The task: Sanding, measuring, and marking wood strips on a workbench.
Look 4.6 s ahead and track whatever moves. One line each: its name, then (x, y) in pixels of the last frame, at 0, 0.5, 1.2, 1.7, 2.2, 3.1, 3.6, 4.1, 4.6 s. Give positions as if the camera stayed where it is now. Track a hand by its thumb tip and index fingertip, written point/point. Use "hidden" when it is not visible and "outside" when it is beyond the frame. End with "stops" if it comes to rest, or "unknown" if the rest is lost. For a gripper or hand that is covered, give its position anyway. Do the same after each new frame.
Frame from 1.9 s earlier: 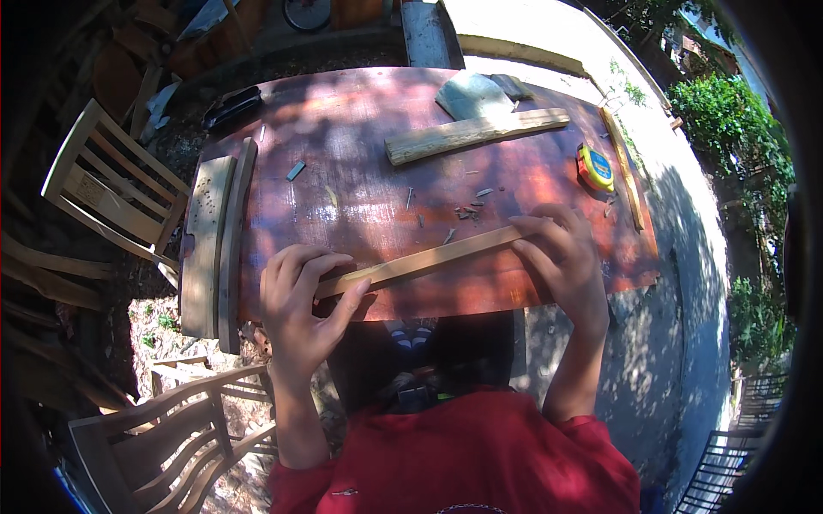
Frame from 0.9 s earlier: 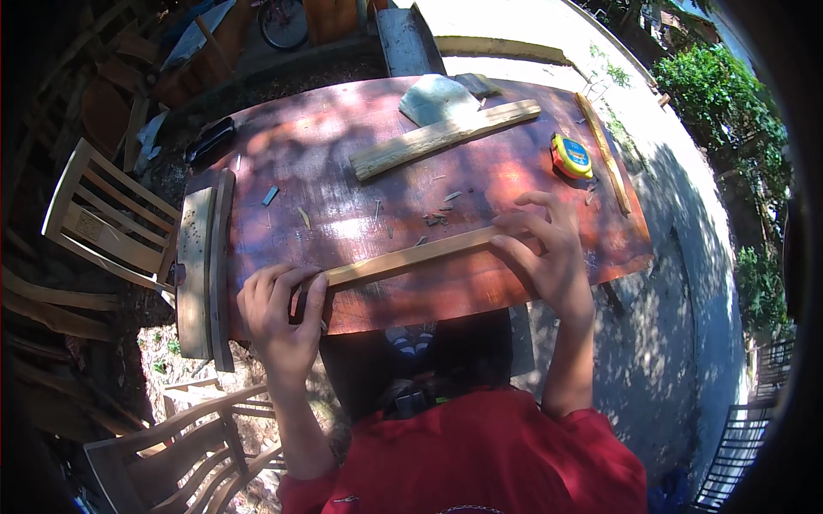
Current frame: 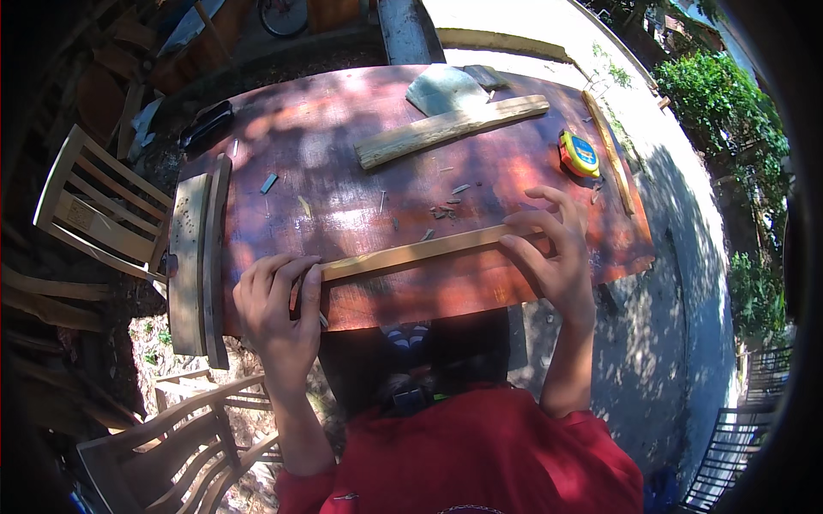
thin wooden strip: (411, 252) (411, 252) (441, 243) (449, 242) (421, 247) (420, 253) (426, 250) (459, 249) (447, 256)
thick pale wooden stick: (451, 128) (451, 128) (451, 128) (451, 128) (451, 128) (459, 124) (494, 122) (492, 273) (480, 277)
small metal nail: (382, 200) (382, 200) (382, 200) (384, 199) (365, 211) (347, 261) (349, 266) (412, 262) (378, 273)
left hand: (319, 271)/(312, 261) (318, 273)/(316, 263) (361, 228)/(348, 224) (377, 206)/(357, 198) (360, 227)/(357, 205) (351, 266)/(343, 251) (352, 272)/(347, 258) (398, 272)/(394, 259) (373, 281)/(369, 269)
right hand: (509, 244)/(517, 224) (509, 242)/(517, 219) (533, 225)/(534, 212) (516, 231)/(525, 198) (518, 231)/(521, 208) (495, 123)/(476, 98) (555, 198)/(560, 165) (527, 318)/(497, 317) (509, 326)/(486, 320)

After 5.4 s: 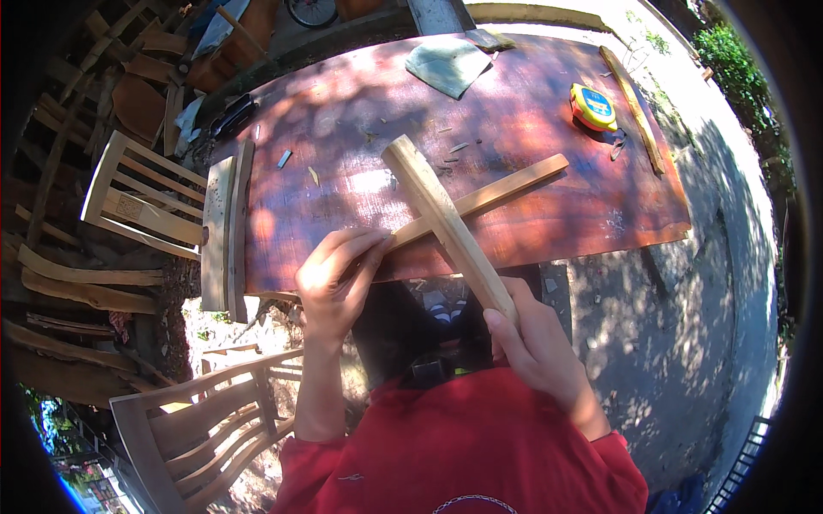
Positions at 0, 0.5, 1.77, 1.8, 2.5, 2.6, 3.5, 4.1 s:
thin wooden strip: (460, 207) (456, 205) (461, 196) (461, 195) (484, 180) (490, 177) (501, 138) (476, 178)
thick pale wooden stick: (463, 247) (442, 280) (438, 268) (441, 264) (482, 263) (493, 262) (510, 264) (516, 259)
left hand: (384, 245)/(382, 232) (386, 245)/(383, 231) (385, 247)/(387, 227) (386, 248)/(388, 228) (446, 250)/(442, 235) (464, 244)/(460, 230) (472, 233)/(467, 221) (469, 233)/(466, 219)
right hand: (491, 314)/(489, 288) (465, 342)/(468, 304) (449, 337)/(460, 302) (450, 336)/(460, 301) (491, 332)/(499, 308) (499, 330)/(506, 307) (511, 331)/(519, 308) (513, 326)/(523, 295)

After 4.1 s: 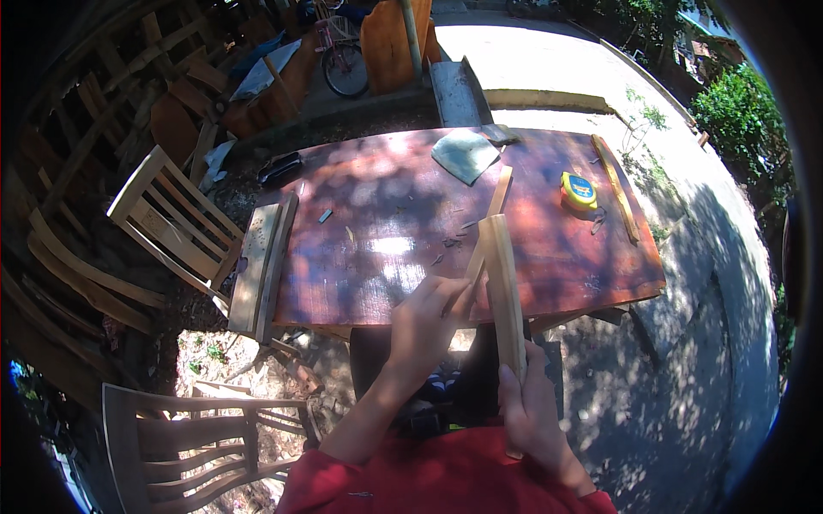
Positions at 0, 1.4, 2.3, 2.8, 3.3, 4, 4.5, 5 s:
thick pale wooden stick: (508, 317) (523, 299) (495, 294) (507, 294) (486, 285) stops
left hand: (471, 294)/(469, 282) (463, 291)/(461, 278) (452, 288)/(449, 274) (452, 298)/(462, 280) (439, 298)/(441, 286) (431, 288)/(429, 280) (427, 287)/(423, 279) (426, 286)/(419, 277)
right hand: (504, 371)/(513, 347) (512, 369)/(527, 322) (509, 348)/(502, 290) (520, 348)/(520, 290) (503, 350)/(492, 287) (504, 356)/(487, 294) (506, 367)/(483, 300) (504, 359)/(483, 296)

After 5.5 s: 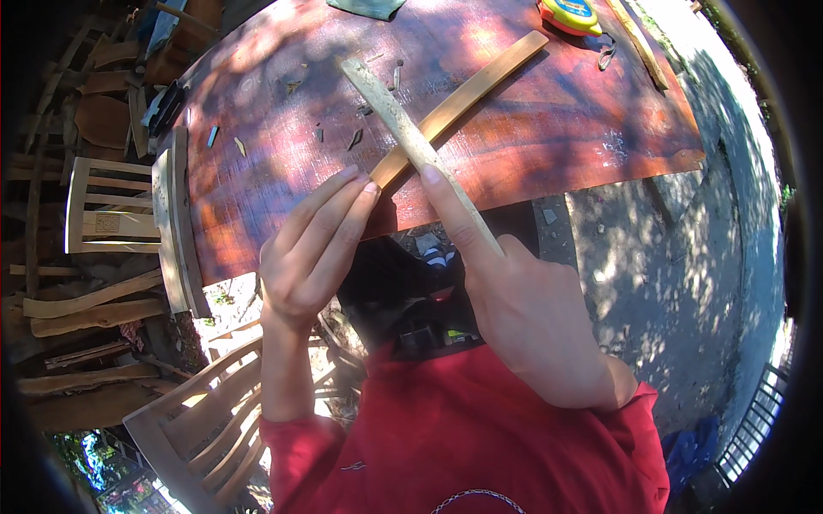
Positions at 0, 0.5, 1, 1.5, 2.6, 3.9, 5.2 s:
thin wooden strip: (427, 130) (401, 147) (385, 138) (387, 124) (390, 130) (388, 115) (346, 141)
thick pale wooden stick: (435, 170) (434, 163) (483, 95) (469, 33) stops
small metal nail: (361, 174) (374, 182) (388, 190) hidden (398, 199) (387, 189) hidden
left hand: (354, 208)/(360, 178) (394, 230)/(406, 198) (386, 204)/(377, 186) (404, 219)/(392, 196) (404, 220)/(395, 194) (397, 229)/(366, 153) (307, 226)/(298, 211)
right hand: (487, 268)/(443, 184) (481, 258)/(449, 173) (513, 153)/(486, 88) (393, 240)/(295, 189) (413, 219)/(413, 192) (410, 174)/(412, 163) (505, 129)/(514, 85)

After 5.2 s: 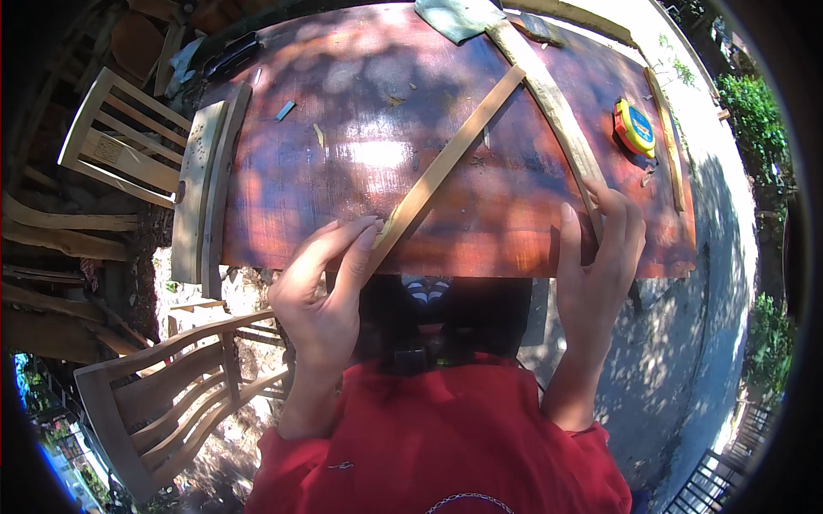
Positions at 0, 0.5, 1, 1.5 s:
thick pale wooden stick: (564, 122) (564, 122) (564, 122) (583, 103)
left hand: (368, 241)/(363, 223) (372, 244)/(367, 225) (386, 248)/(381, 228) (390, 238)/(388, 222)
right hand: (566, 215)/(586, 183) (571, 213)/(600, 178) (575, 207)/(607, 169) (596, 202)/(614, 186)

